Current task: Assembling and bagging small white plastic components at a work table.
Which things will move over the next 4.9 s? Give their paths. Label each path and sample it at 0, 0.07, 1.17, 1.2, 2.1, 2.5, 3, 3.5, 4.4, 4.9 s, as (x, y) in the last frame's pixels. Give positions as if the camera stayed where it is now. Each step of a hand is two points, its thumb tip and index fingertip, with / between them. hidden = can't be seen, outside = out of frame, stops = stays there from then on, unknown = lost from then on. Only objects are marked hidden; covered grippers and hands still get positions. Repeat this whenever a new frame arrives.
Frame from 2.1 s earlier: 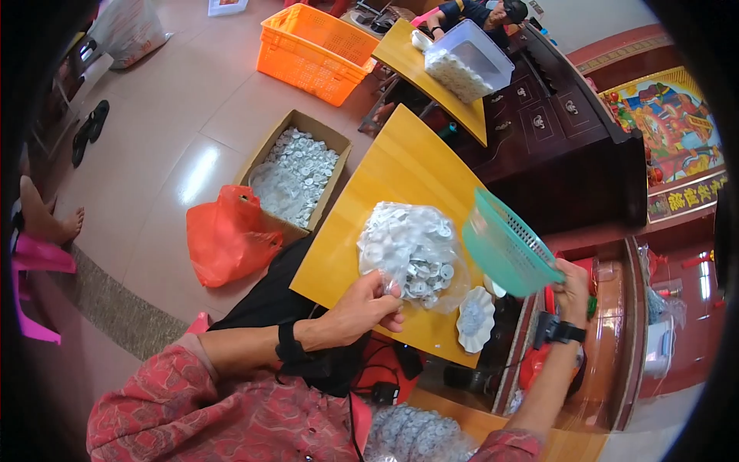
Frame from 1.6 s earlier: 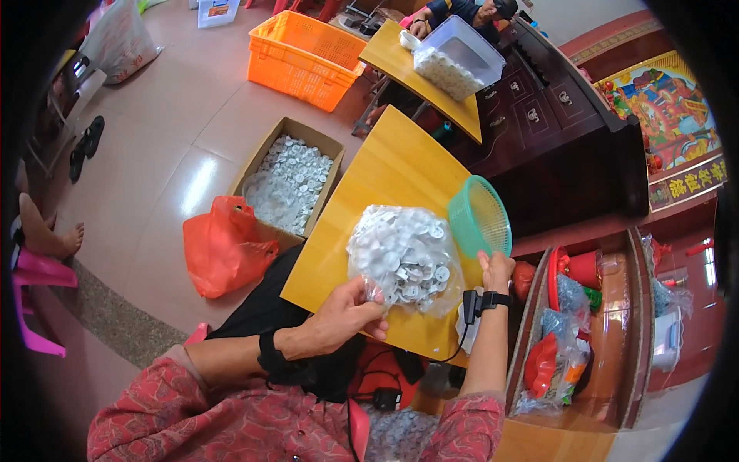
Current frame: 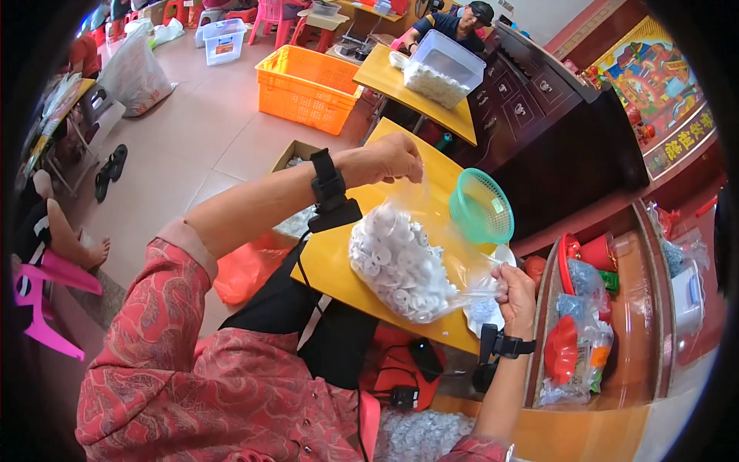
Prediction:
left hand: (423, 176)/(417, 172) (428, 178)/(422, 174) (439, 169)/(440, 161) (446, 168)/(448, 159) (458, 182)/(463, 178) (453, 180)/(455, 176) (434, 161)/(437, 157) (408, 162)/(412, 153) (386, 251)/(410, 225) (398, 233)/(402, 229)
right hand: (503, 266)/(498, 269) (501, 265)/(497, 267) (526, 248)/(523, 249) (532, 247)/(530, 248) (524, 250)/(518, 255) (494, 248)/(489, 252) (509, 255)/(507, 255) (498, 273)/(501, 263) (411, 303)/(463, 266) (448, 267)/(446, 258)

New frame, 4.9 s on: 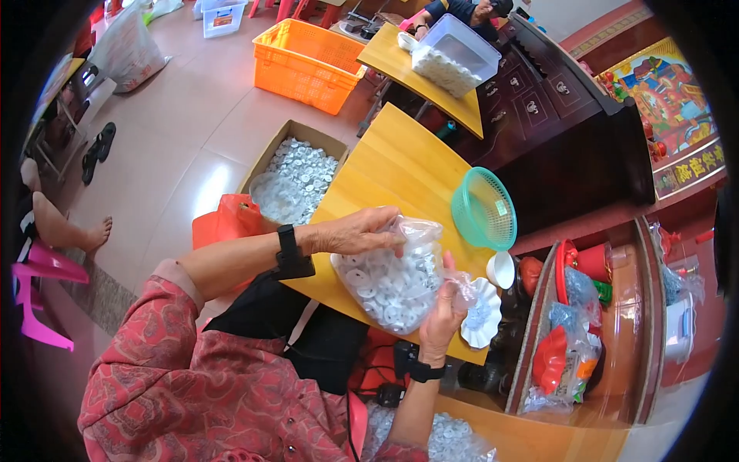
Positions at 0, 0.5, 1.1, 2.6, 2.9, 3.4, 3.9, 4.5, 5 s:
clear bag of white plastic discs: (390, 275) (381, 280) (373, 277) (370, 276) (370, 275) (372, 274) (373, 276) stops
left hand: (398, 241)/(401, 235) (413, 218)/(416, 229) (411, 264)/(435, 255) (414, 264)/(429, 256) (413, 277)/(426, 262) (399, 265)/(425, 226) (405, 260)/(418, 247) (417, 239)/(418, 233) (394, 231)/(397, 229)
right hand: (448, 281)/(447, 270) (459, 274)/(445, 281) (416, 265)/(417, 263) (416, 263)/(404, 264) (433, 260)/(405, 257) (441, 260)/(422, 264) (413, 269)/(419, 268) (410, 284)/(421, 294) (393, 312)/(403, 321)

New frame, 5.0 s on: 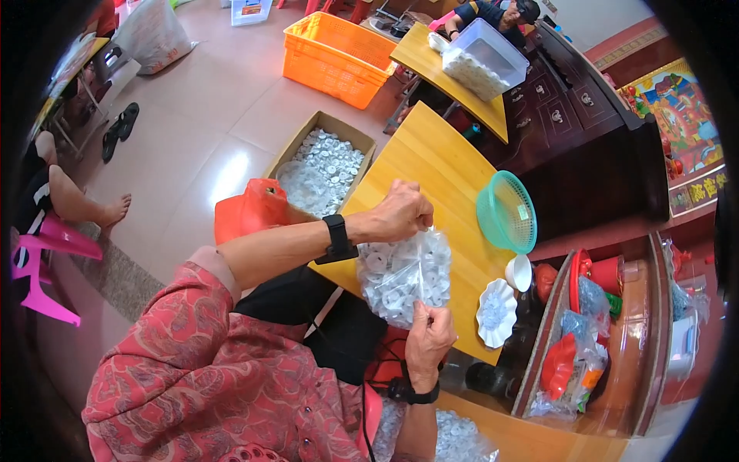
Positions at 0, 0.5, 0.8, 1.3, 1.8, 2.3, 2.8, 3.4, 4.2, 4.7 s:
left hand: (423, 225)/(426, 223) (438, 228)/(444, 224) (441, 253)/(442, 248) (438, 252)/(429, 252) (428, 229)/(429, 225) (415, 225)/(413, 219) (449, 261)/(450, 253) (417, 243)/(425, 239) (418, 262)/(431, 256) (422, 260)/(432, 260)
right hand: (418, 303)/(426, 313) (453, 289)/(449, 303) (469, 259)/(460, 271) (438, 259)/(440, 252) (432, 264)/(430, 262) (426, 257)/(425, 260) (421, 266)/(418, 269) (427, 263)/(421, 253) (429, 267)/(437, 265) (432, 267)/(436, 272)

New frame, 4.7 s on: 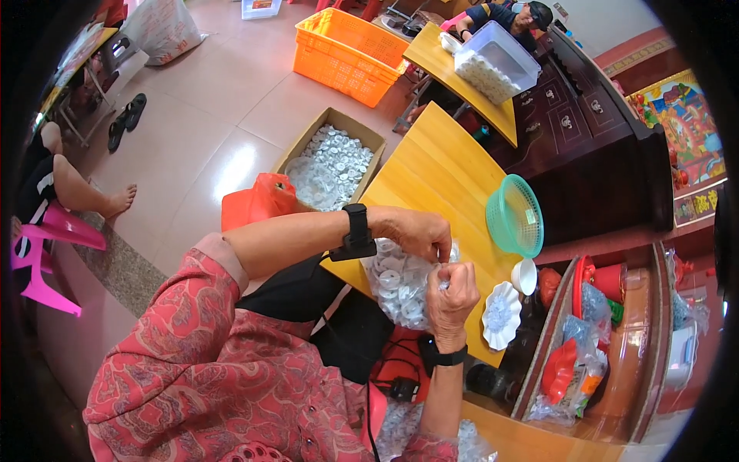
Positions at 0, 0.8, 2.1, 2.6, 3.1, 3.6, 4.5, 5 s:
left hand: (434, 262)/(444, 263) (430, 266)/(433, 264) (427, 267)/(430, 253) (430, 263)/(437, 264) (425, 262)/(424, 252) (422, 272)/(430, 269) (424, 271)/(426, 268) (402, 262)/(401, 261)
right hand: (444, 270)/(448, 275) (442, 273)/(450, 271) (439, 274)/(443, 274) (436, 273)/(441, 272) (436, 291)/(437, 294) (432, 287)/(432, 287) (435, 298)/(437, 296) (432, 283)/(443, 268)

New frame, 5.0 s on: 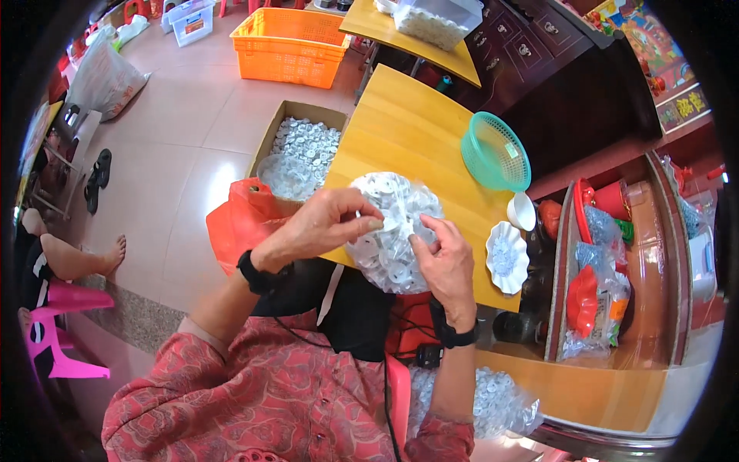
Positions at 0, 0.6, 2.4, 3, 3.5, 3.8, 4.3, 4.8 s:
clear bag of white plastic discs: (393, 231) (385, 229) (487, 431) outside (446, 444) (441, 442) stops
left hand: (376, 225)/(377, 224) (359, 268)/(352, 278) (400, 421)/(414, 406) (402, 430)/(398, 411) (404, 427)/(398, 408) stops
right hand: (417, 239)/(426, 221) (409, 233)/(414, 208) (528, 461)/(527, 458) outside (465, 453)/(466, 452) (460, 447)/(459, 448) (464, 444)/(464, 443) (461, 442)/(464, 439)

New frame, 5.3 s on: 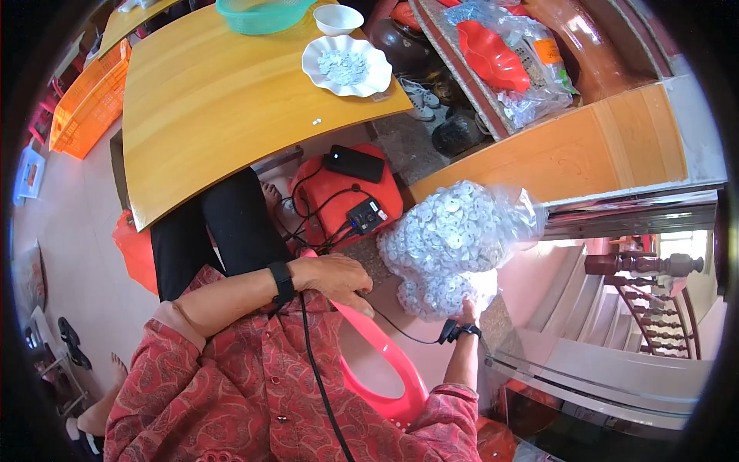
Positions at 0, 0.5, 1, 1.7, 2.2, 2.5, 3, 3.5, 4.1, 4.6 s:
clear bag of white plastic discs: (469, 290) (478, 295) (483, 295) (482, 293) (476, 294) hidden hidden hidden hidden hidden
left hand: (367, 317)/(356, 293) (371, 317)/(357, 293) (371, 317)/(356, 294) (370, 316)/(356, 293) (373, 311)/(363, 289) (364, 279)/(363, 260) (215, 178)/(230, 165) (135, 187)/(151, 178) (130, 244)/(137, 243) (150, 242)/(155, 248)
right hand: (463, 294)/(466, 296) (472, 300)/(474, 300) (475, 311)/(484, 304) (469, 287)/(493, 285) (437, 287)/(441, 291) (422, 228)/(427, 218) (314, 147)/(317, 134) (365, 84)/(352, 96) (371, 91)/(365, 90) (266, 168)/(267, 167)

